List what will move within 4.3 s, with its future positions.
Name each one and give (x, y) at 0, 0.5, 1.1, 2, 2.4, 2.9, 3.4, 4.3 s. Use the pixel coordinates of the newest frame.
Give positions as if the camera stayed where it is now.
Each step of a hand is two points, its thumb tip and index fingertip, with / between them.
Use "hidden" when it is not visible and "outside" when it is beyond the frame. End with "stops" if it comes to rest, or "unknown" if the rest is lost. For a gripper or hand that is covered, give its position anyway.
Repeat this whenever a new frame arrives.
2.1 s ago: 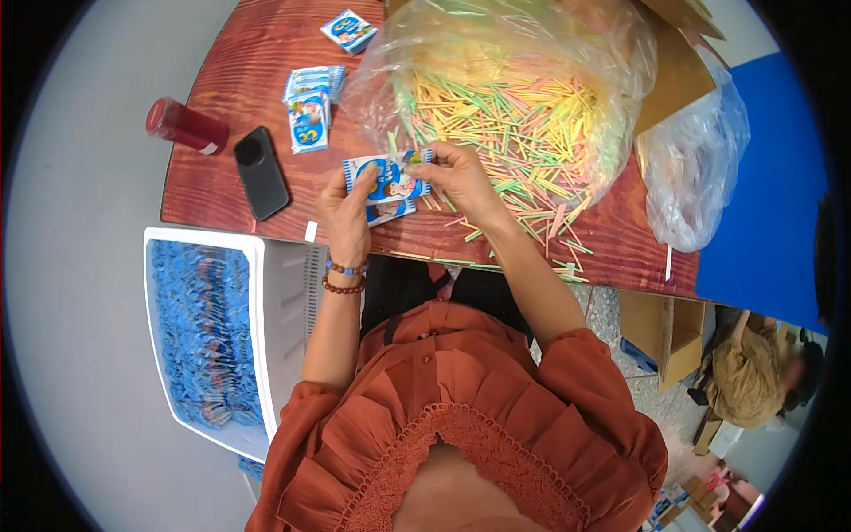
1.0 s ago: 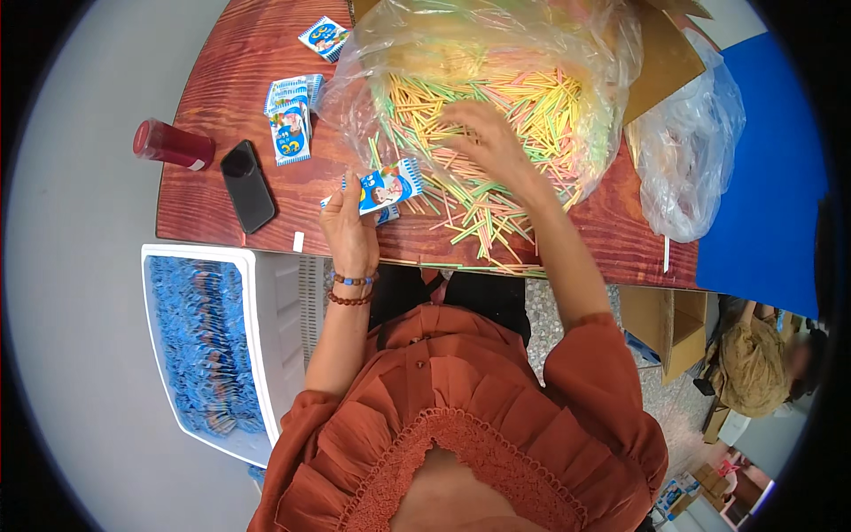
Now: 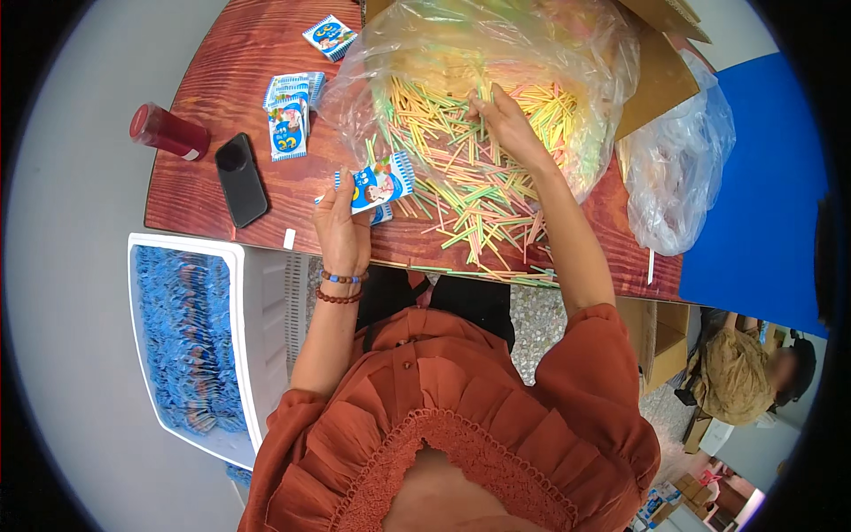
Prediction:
blue and white candy packet: (376, 182) (398, 159) (405, 157) (399, 141) (401, 131) (376, 133) (355, 149) (359, 153)
bunch of colorful candy straws: (484, 96) (505, 96) (467, 114) (439, 115) hidden hidden hidden hidden
left hand: (343, 174)/(360, 177) (365, 154)/(383, 154) (372, 150)/(392, 144) (367, 139)/(386, 130) (367, 130)/(386, 118) (347, 134)/(369, 120) (322, 152)/(343, 139) (329, 151)/(345, 139)
right hand: (472, 102)/(469, 101) (501, 91)/(493, 88) (454, 114)/(438, 103) (443, 116)/(419, 93) (431, 102)/(413, 80) (467, 107)/(466, 115) (435, 168)/(439, 162) (393, 129)/(403, 117)

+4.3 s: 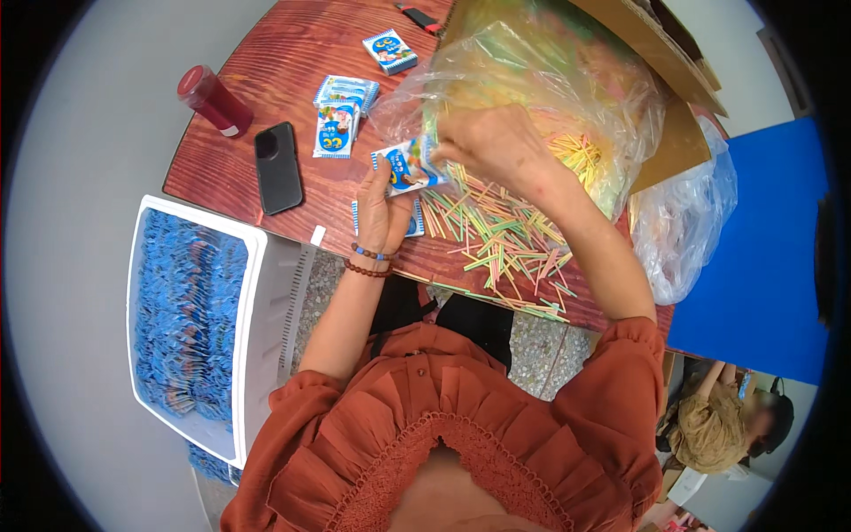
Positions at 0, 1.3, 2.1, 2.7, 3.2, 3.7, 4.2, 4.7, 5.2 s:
blue and white candy packet: (408, 166) (333, 152) (337, 138) stops
blue and white candy packet: (406, 218) (406, 218) (395, 198) (464, 202) (498, 220) (531, 221) (523, 226) (514, 214) (494, 206)
left hand: (381, 158)/(397, 151) (328, 170)/(329, 158) (380, 197)/(368, 192) (391, 187)/(389, 180) (394, 195)/(398, 193) (401, 186)/(413, 189) (410, 191)/(420, 196) (407, 190)/(419, 198) (401, 191)/(413, 197)
right hand: (451, 152)/(461, 143) (344, 143)/(345, 136) (411, 191)/(415, 171) (416, 193)/(417, 194) (430, 203)/(428, 210) (445, 226)/(454, 205) (434, 238)/(428, 217) (521, 157)/(534, 141) (529, 157)/(526, 148)

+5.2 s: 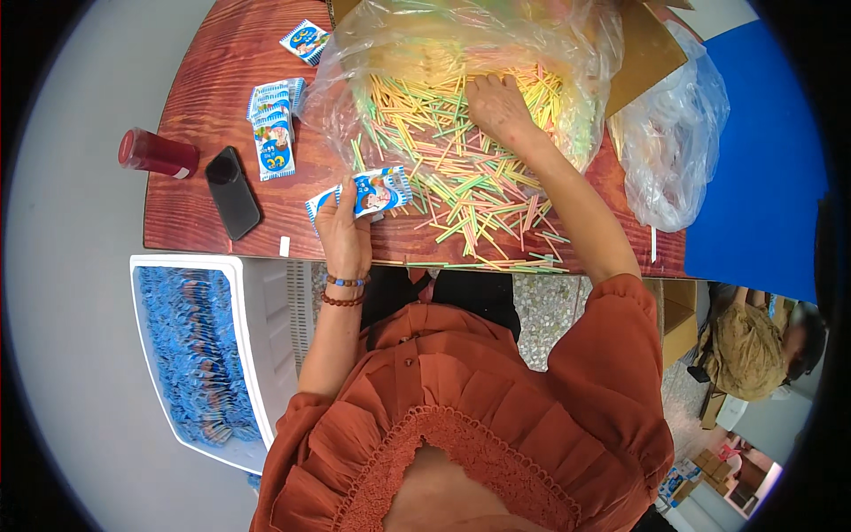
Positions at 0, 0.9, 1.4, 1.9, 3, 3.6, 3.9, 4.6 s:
blue and white candy packet: (375, 192) (396, 159) (400, 150) (395, 155) (350, 160) (324, 166) (291, 166) (272, 159)
bunch of colorful candy straws: hidden (479, 103) (465, 116) (450, 130) hidden hidden hidden hidden
left hand: (344, 181)/(360, 183) (369, 155)/(382, 153) (369, 147)/(386, 145) (373, 147)/(392, 146) (324, 164)/(343, 155) (305, 170)/(323, 155) (285, 174)/(300, 154) (273, 198)/(257, 193)
right hand: (480, 103)/(476, 94) (492, 82)/(480, 83) (478, 98)/(467, 95) (454, 118)/(442, 112) (424, 154)/(425, 148) (333, 139)/(323, 126) (317, 161)/(317, 143) (286, 137)/(299, 130)

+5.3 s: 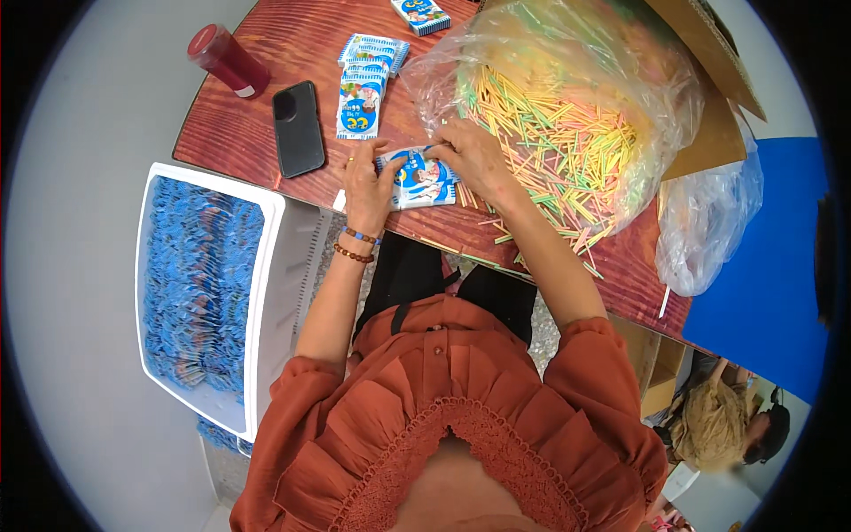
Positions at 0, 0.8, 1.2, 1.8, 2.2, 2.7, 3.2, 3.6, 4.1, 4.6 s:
blue and white candy packet: (415, 170) (436, 154) (467, 169) (503, 182) (483, 178) (489, 179) (488, 179) (491, 178) (495, 161) (494, 159)
bunch of colorful candy straws: hidden hidden hidden hidden hidden hidden hidden (596, 107) (552, 136) (567, 128)
left hand: (399, 160)/(386, 147) (397, 138)/(401, 138) (424, 150)/(425, 149) (438, 154)/(449, 161) (421, 155)/(435, 163) (428, 159)/(441, 161) (428, 158)/(440, 160) (435, 158)/(446, 159) (441, 146)/(452, 151) (442, 143)/(457, 152)
right hand: (433, 152)/(440, 145) (438, 149)/(437, 149) (464, 164)/(457, 162) (478, 201)/(475, 178) (586, 160)/(582, 152) (588, 145)/(586, 137) (590, 137)/(587, 121) (595, 118)/(597, 114) (556, 127)/(549, 124) (561, 123)/(558, 119)

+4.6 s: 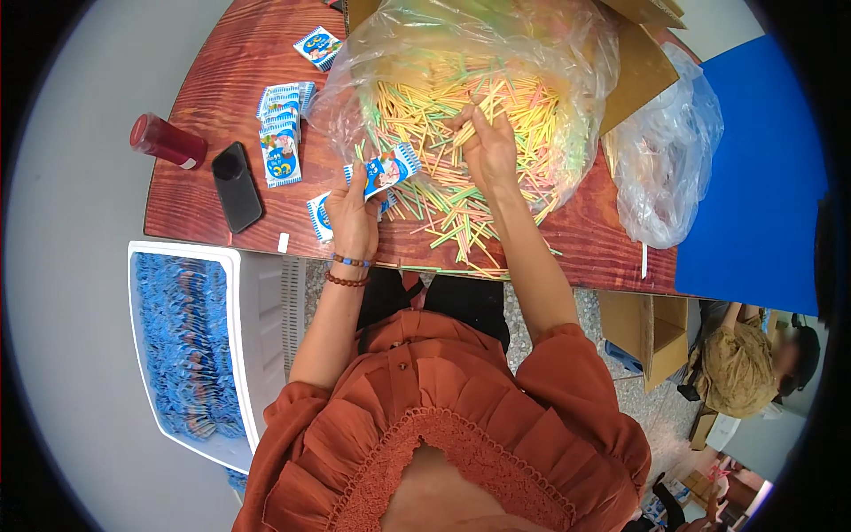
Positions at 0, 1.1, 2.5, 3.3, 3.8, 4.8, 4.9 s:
blue and white candy packet: (384, 170) (392, 162) (404, 133) (399, 122) (384, 118) (396, 116) (396, 116)
bunch of colorful candy straws: (479, 114) (441, 132) hidden hidden hidden hidden hidden
left hand: (358, 166)/(375, 170) (365, 156)/(381, 155) (377, 128)/(389, 126) (370, 118)/(386, 109) (359, 117)/(379, 104) (379, 116)/(395, 107) (379, 117)/(394, 106)
right hand: (471, 112)/(467, 109) (432, 129)/(421, 118) (439, 112)/(432, 107) (429, 93)/(416, 78) (439, 104)/(430, 101) (429, 94)/(426, 86) (425, 91)/(423, 81)

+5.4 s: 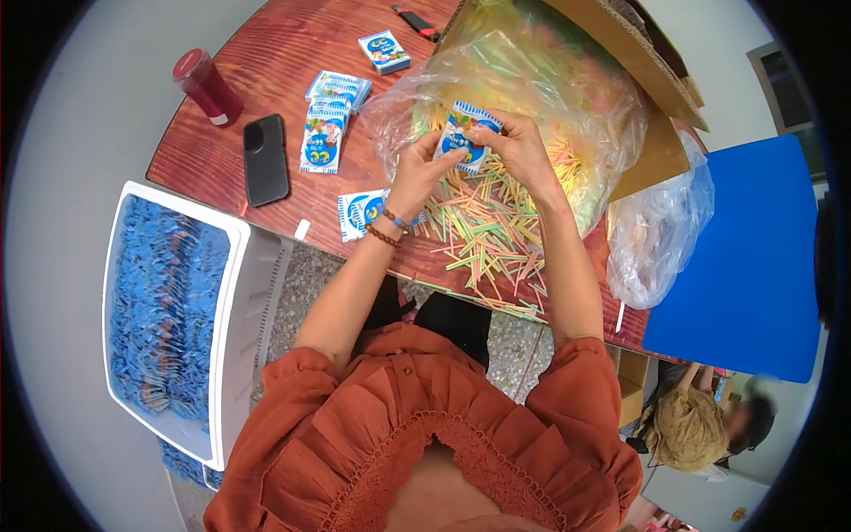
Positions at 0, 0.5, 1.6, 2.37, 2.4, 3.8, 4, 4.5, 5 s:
blue and white candy packet: (465, 137) (330, 146) (322, 153) stops
blue and white candy packet: (371, 213) (371, 213) (404, 189) (419, 203) (419, 203) (421, 207) (420, 206) (419, 204) (442, 187)
bunch of colorful candy straws: hidden hidden hidden hidden hidden hidden hidden (504, 127) (518, 148)
left hand: (457, 150)/(454, 135) (332, 157)/(326, 145) (383, 186)/(382, 181) (393, 193)/(394, 191) (393, 194)/(394, 191) (386, 193)/(396, 197) (386, 192)/(395, 193) (386, 193)/(394, 189) (405, 175)/(417, 175)
right hand: (470, 132)/(467, 128) (341, 137)/(341, 136) (418, 174)/(423, 175) (424, 198)/(431, 207) (424, 199)/(431, 208) (492, 144)/(492, 136) (495, 143)/(491, 132) (503, 140)/(505, 124) (517, 145)/(505, 141)

